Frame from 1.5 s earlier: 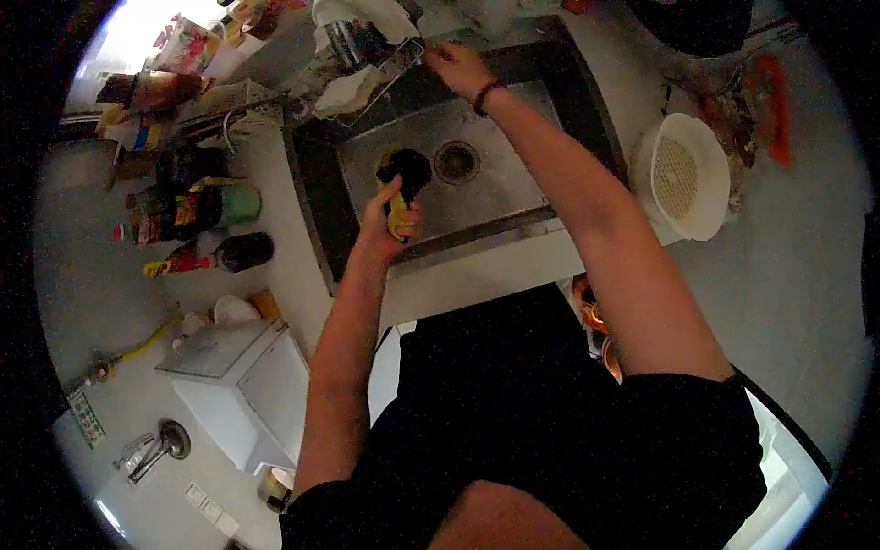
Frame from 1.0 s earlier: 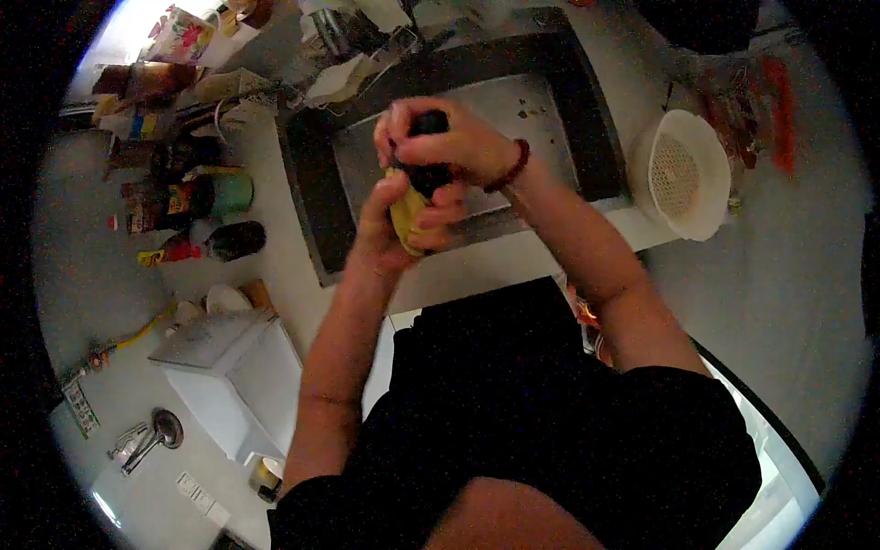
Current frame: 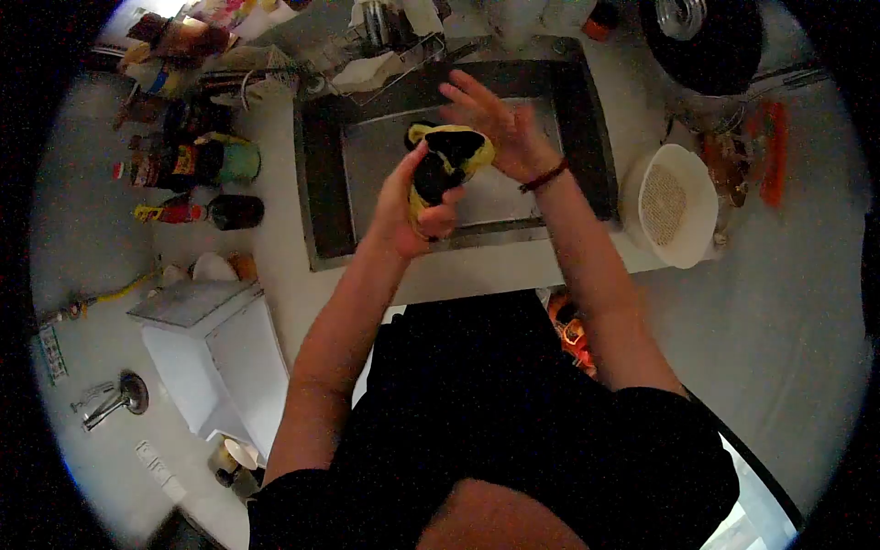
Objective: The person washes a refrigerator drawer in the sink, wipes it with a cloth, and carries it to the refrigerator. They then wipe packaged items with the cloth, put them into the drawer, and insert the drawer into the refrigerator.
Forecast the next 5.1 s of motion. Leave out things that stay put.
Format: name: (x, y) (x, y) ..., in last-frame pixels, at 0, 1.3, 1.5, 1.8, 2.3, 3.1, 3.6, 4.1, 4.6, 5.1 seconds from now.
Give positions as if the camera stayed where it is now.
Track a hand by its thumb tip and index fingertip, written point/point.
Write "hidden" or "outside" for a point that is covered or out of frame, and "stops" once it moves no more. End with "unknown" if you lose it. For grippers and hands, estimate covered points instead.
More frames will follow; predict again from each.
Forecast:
yellow and black cloth: (445, 162) (424, 154) (432, 166) (421, 197) (206, 284) (208, 521) outside outside outside outside
white refrigerator drawer with clear front: (213, 360) (213, 360) (213, 360) (213, 360) (218, 370) (299, 515) outside outside outside outside
left hand: (419, 143)/(455, 160) (456, 174)/(446, 164) (448, 196)/(418, 183) (331, 306)/(283, 282) (266, 437)/(250, 432) (365, 531)/(363, 523) (508, 540)/(507, 536) outside/(535, 549) outside outside
right hand: (519, 106)/(455, 87) (401, 138)/(411, 130) (399, 134)/(407, 138) (369, 192)/(383, 169) (186, 319)/(179, 286) (217, 523)/(203, 522) outside outside outside outside/(584, 545)

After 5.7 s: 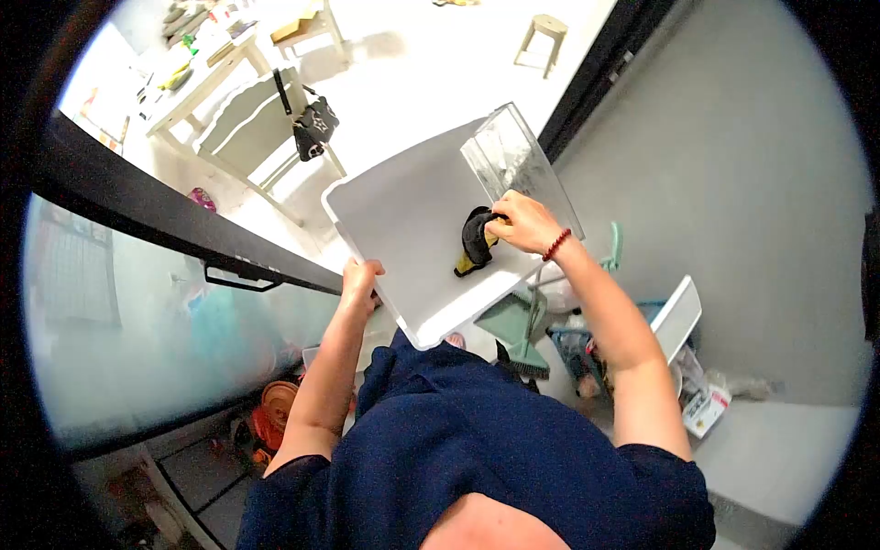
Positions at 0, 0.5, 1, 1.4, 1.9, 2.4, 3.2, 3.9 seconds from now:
yellow and black cloth: (478, 239) (460, 72) (451, 6) outside outside outside outside outside
white refrigerator drawer with clear front: (443, 223) (413, 91) (397, 30) outside outside outside outside outside
left hand: (380, 270)/(379, 260) (380, 142)/(378, 145) (364, 70)/(363, 72) (369, 11)/(365, 12) outside outside outside outside
right hand: (492, 226)/(497, 219) (492, 57)/(486, 52) outside outside outside outside outside outside

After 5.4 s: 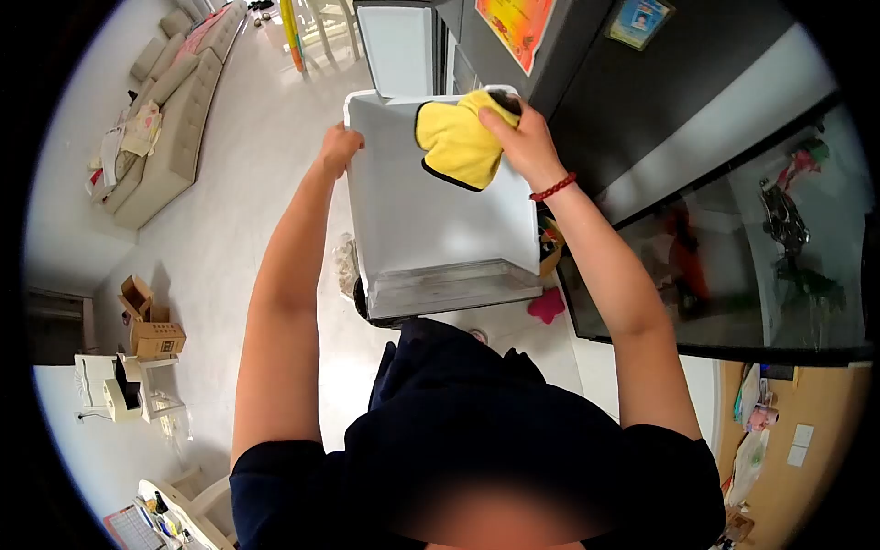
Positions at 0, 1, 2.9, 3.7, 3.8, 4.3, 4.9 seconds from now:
yellow and black cloth: (462, 139) (415, 128) (371, 19) (334, 10) outside outside outside
white refrigerator drawer with clear front: (440, 206) (378, 139) (346, 57) (313, 12) outside outside outside
left hand: (359, 141)/(360, 136) (268, 156)/(278, 155) (298, 103)/(300, 106) (293, 49)/(303, 47) (292, 35)/(302, 33) (270, 3)/(276, 3) outside
right hand: (480, 119)/(485, 109) (424, 107)/(419, 93) outside (320, 23)/(317, 12) outside outside outside

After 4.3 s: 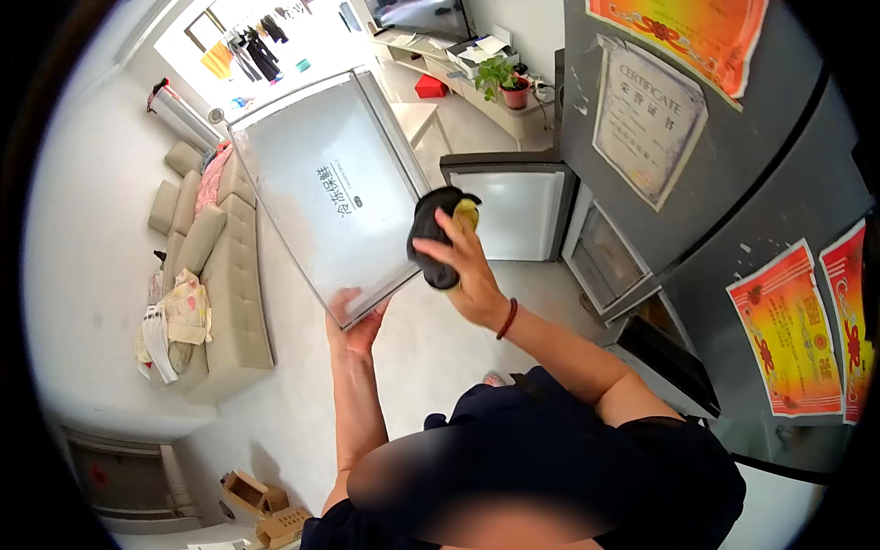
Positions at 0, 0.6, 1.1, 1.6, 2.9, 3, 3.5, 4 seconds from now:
yellow and black cloth: (444, 231) (412, 142) (437, 101) (475, 45) (502, 399) (582, 410) (532, 410) (514, 443)
white refrigerator drawer with clear front: (337, 192) (286, 125) (365, 113) (393, 96) (505, 291) (521, 333) (545, 474) (488, 490)
left hand: (359, 291)/(360, 269) (306, 217)/(307, 211) (342, 229)/(341, 218) (339, 168)/(348, 154) (409, 310)/(421, 303) (417, 329)/(432, 320) (450, 377)/(484, 370) (437, 383)/(475, 382)
right hand: (433, 261)/(416, 235) (408, 152)/(397, 130) (462, 26)/(441, 30) (461, 46)/(466, 17) (577, 399)/(575, 377) (622, 431)/(634, 398) (515, 417)/(538, 402) (497, 427)/(510, 424)

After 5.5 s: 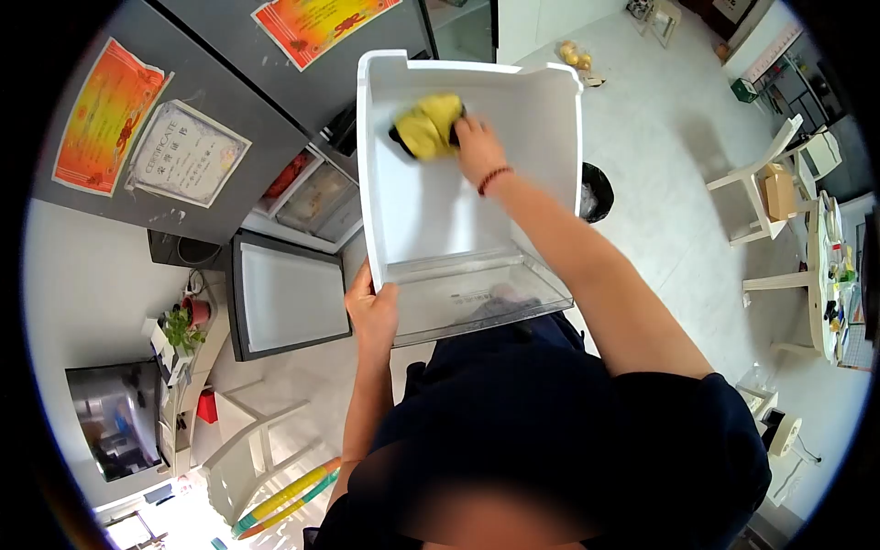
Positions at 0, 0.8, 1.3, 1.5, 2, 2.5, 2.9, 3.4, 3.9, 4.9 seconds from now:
yellow and black cloth: (429, 126) (437, 91) (416, 148) (384, 146) (375, 157) (504, 149) (555, 149) (614, 39) (503, 35) (438, 34)
white refrigerator drawer with clear front: (470, 199) (488, 219) (440, 237) (387, 270) (322, 305) (379, 184) (457, 91) (489, 48) (491, 52) (498, 36)
dark gray lower refrigerator door: (342, 132) (342, 132) (342, 132) (342, 132) (391, 109) (450, 95) hidden hidden hidden hidden
left hand: (386, 284)/(382, 254) (414, 288)/(415, 258) (388, 310)/(389, 292) (354, 350)/(350, 334) (314, 392)/(304, 381) (316, 271)/(312, 254) (372, 138)/(373, 123) (414, 71)/(422, 63) (416, 67)/(425, 59) (429, 51)/(434, 47)
right hand: (458, 144)/(458, 133) (450, 105)/(453, 84) (402, 138)/(411, 128) (369, 144)/(376, 126) (385, 163)/(378, 156) (507, 154)/(500, 142) (535, 135)/(536, 124) (637, 24)/(624, 25) (528, 18)/(527, 28) (434, 21)/(439, 24)

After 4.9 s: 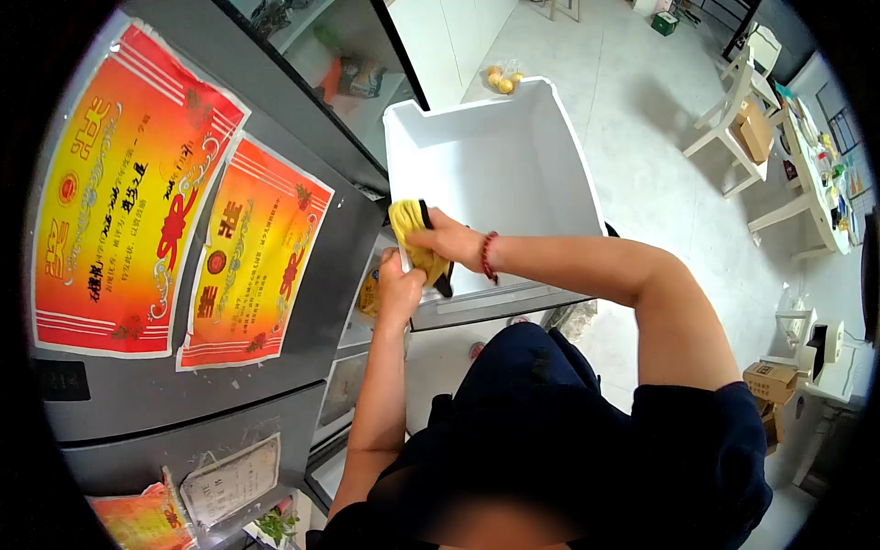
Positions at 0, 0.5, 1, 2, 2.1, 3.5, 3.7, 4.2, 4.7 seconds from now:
yellow and black cloth: (419, 245) (422, 241) (410, 186) (356, 211) (354, 186) (471, 82) (524, 41) (576, 180) (640, 242)
white refrigerator drawer with clear front: (492, 203) (473, 195) (458, 204) (451, 213) (454, 213) (467, 214) (469, 212) (466, 196) (478, 204)
left hand: (418, 272)/(419, 256) (410, 270)/(410, 253) (395, 278)/(396, 258) (391, 280)/(392, 265) (393, 281)/(394, 265) (394, 285)/(397, 268) (394, 283)/(395, 265) (394, 261)/(392, 241) (412, 254)/(406, 230)
right hand: (406, 231)/(407, 217) (407, 234)/(410, 225) (415, 211)/(416, 203) (367, 216)/(357, 205) (365, 192)/(357, 182) (483, 63)/(487, 58) (563, 25)/(555, 24) (572, 183)/(558, 185) (616, 231)/(620, 222)

